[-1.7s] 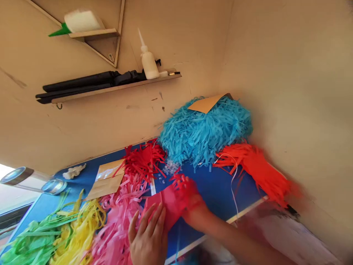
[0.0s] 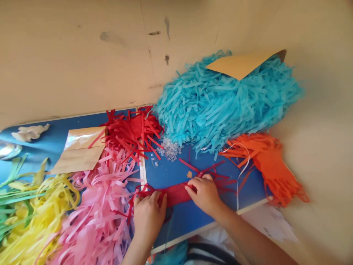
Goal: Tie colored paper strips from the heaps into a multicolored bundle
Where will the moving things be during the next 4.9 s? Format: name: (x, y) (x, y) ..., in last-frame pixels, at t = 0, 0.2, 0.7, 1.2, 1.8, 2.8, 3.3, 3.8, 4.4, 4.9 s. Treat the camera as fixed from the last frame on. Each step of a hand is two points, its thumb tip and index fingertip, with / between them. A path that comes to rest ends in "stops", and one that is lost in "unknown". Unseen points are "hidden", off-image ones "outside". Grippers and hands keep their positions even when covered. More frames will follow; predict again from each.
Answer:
red fringed paper sheet: (175, 194) (175, 194) (178, 193) (181, 192) (177, 192) (177, 190) (175, 188) stops
left hand: (163, 193)/(162, 196) (164, 192)/(161, 195) (166, 194)/(168, 189) (175, 205)/(175, 201) (169, 199)/(173, 197) (164, 188)/(164, 186) (171, 194)/(172, 191) (164, 193)/(167, 195) (164, 187)/(161, 193) (171, 191)/(172, 190)
right hand: (188, 183)/(191, 189) (187, 183)/(190, 188) (188, 182)/(190, 180) (190, 201)/(189, 200) (185, 199)/(184, 198) (190, 181)/(191, 181) (182, 186)/(185, 188) (185, 182)/(187, 183) (186, 178)/(190, 180) (180, 182)/(183, 184)

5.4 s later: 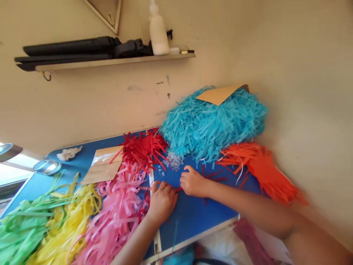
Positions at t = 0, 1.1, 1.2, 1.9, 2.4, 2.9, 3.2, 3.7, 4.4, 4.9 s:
red fringed paper sheet: (178, 190) (181, 193) (181, 192) (181, 192) (181, 191) (178, 191) (184, 202) (177, 228) (166, 231) (178, 226)
left hand: (176, 191)/(176, 193) (171, 198)/(175, 196) (170, 198)/(173, 197) (170, 195)/(168, 198) (173, 197)/(181, 195) (174, 191)/(178, 194) (173, 200)/(179, 199) (174, 209)/(179, 206) (154, 201)/(156, 204) (176, 200)/(178, 203)
right hand: (182, 186)/(184, 187) (190, 187)/(191, 189) (190, 186)/(191, 188) (193, 184)/(195, 187) (186, 188)/(188, 189) (179, 191)/(181, 194) (179, 201)/(181, 204) (175, 204)/(178, 203) (166, 173)/(163, 174) (179, 200)/(179, 196)

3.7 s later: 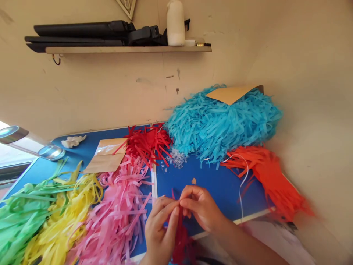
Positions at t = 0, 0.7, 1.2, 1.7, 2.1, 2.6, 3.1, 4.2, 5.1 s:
red fringed paper sheet: (181, 228) (169, 229) (180, 225) (179, 227) (180, 226) (182, 227) (182, 230) (184, 226) (184, 231)
white string: (242, 185) (242, 185) (242, 185) (242, 185) (242, 185) (242, 185) (242, 185) (203, 188) (215, 205)
small clear bead: hidden hidden (183, 198) (186, 206) (187, 204) (187, 204) (188, 203) hidden hidden
left hand: (178, 208)/(184, 205) (157, 198)/(158, 201) (179, 199)/(181, 202) (185, 209)/(184, 205) (184, 208)/(185, 206) (183, 207)/(187, 208) (184, 207)/(189, 207) (184, 198)/(180, 194) (184, 206)/(177, 206)
right hand: (180, 203)/(182, 203) (169, 170)/(165, 171) (182, 199)/(182, 195) (186, 206)/(186, 204) (189, 202)/(189, 206) (190, 204)/(189, 207) (191, 202)/(190, 205) (206, 185)/(205, 193) (187, 201)/(180, 200)

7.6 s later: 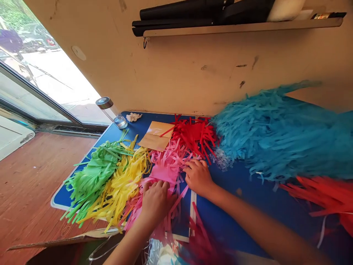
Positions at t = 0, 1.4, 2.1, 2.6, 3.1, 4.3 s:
pink fringed paper sheet: (164, 175) (160, 179) (162, 178) (155, 171) (164, 130) (194, 180)
left hand: (174, 194)/(169, 191) (161, 184)/(155, 189) (159, 183)/(155, 187) (138, 157)/(139, 160) (169, 103)/(169, 106) unknown
right hand: (187, 173)/(183, 171) (163, 181)/(163, 189) (170, 185)/(170, 190) (160, 211)/(164, 192) (172, 195)/(166, 183) (198, 160)/(196, 156)

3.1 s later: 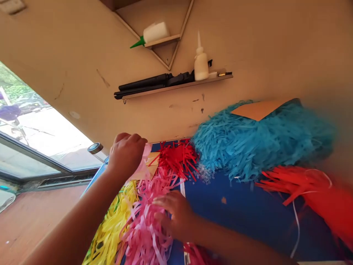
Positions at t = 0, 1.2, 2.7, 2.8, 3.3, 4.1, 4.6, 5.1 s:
pink fringed paper sheet: (142, 162) (177, 198) (210, 203) (210, 202) (211, 201) (211, 197) (210, 198) (211, 201)
right hand: (154, 215)/(150, 205) (176, 179)/(176, 176) (217, 195)/(222, 198) (217, 195)/(222, 198) (216, 193)/(222, 197) (220, 200)/(219, 202) (221, 198)/(220, 201) (222, 200)/(223, 203)

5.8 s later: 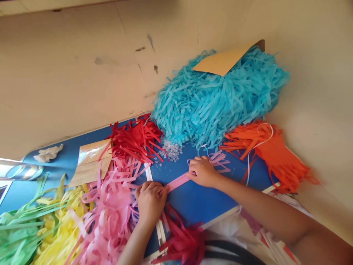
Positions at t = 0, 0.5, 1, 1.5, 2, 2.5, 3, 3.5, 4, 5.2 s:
pink fringed paper sheet: (178, 182) (180, 180) (177, 181) (177, 182) (178, 181) (175, 181) (174, 182) (176, 182) (176, 181) (171, 205)
left hand: (167, 184)/(165, 191) (164, 188)/(171, 184) (171, 187)/(172, 188) (167, 191)/(171, 190) (167, 186)/(165, 192) (169, 188)/(174, 185) (169, 186)/(172, 186) (164, 187)/(165, 190) (165, 186)/(165, 190) (161, 206)/(168, 205)
right hand: (187, 173)/(195, 176) (187, 170)/(190, 167) (182, 177)/(186, 177) (186, 175)/(188, 176) (187, 171)/(192, 172) (181, 177)/(184, 178) (178, 179)/(181, 180) (184, 173)/(187, 174) (186, 171)/(188, 174) (168, 213)/(172, 213)

